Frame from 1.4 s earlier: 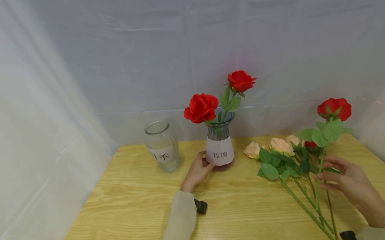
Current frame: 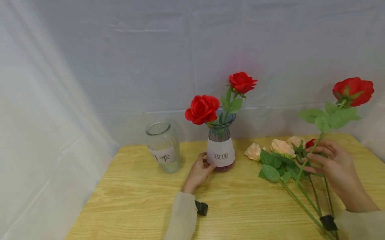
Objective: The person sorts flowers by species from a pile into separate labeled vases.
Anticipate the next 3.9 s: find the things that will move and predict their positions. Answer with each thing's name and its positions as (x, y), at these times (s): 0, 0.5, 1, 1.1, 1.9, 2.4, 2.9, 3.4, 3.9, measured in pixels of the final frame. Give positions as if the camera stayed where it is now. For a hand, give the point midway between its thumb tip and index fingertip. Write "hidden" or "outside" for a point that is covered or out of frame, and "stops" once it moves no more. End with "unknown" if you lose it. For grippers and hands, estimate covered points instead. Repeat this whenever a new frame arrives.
large red rose: (326, 130) (321, 123) (323, 119) (324, 118) (315, 114) (308, 105) (298, 96) (275, 85) hidden
right hand: (302, 147) (294, 137) (289, 132) (289, 131) (280, 119) (273, 109) (259, 101) (239, 103) unknown

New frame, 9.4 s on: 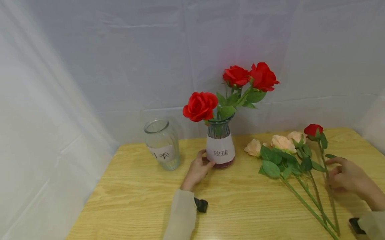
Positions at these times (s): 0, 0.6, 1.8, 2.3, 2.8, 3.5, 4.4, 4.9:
small dark red rose: (324, 163) (324, 152) (324, 139) (321, 134) (315, 128) (318, 117) (313, 101) (286, 93)
right hand: (318, 168) (317, 159) (306, 144) (303, 138) (296, 134) (292, 122) (274, 101) (254, 100)

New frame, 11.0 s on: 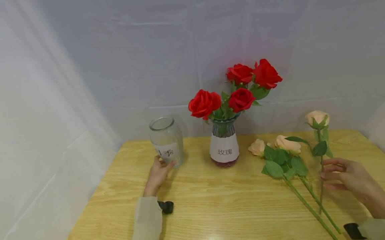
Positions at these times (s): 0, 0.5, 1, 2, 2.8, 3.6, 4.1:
peach rose with dark stem: (321, 151) (317, 145) (311, 142) (303, 130) (293, 124) (273, 125) (259, 124)
right hand: (315, 167) (304, 161) (296, 153) (276, 139) (255, 135) (239, 130) (218, 126)

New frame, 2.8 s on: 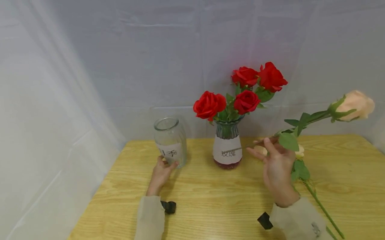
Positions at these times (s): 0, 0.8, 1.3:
peach rose with dark stem: (298, 127) (277, 127) (264, 126)
right hand: (260, 137) (244, 131) (223, 127)

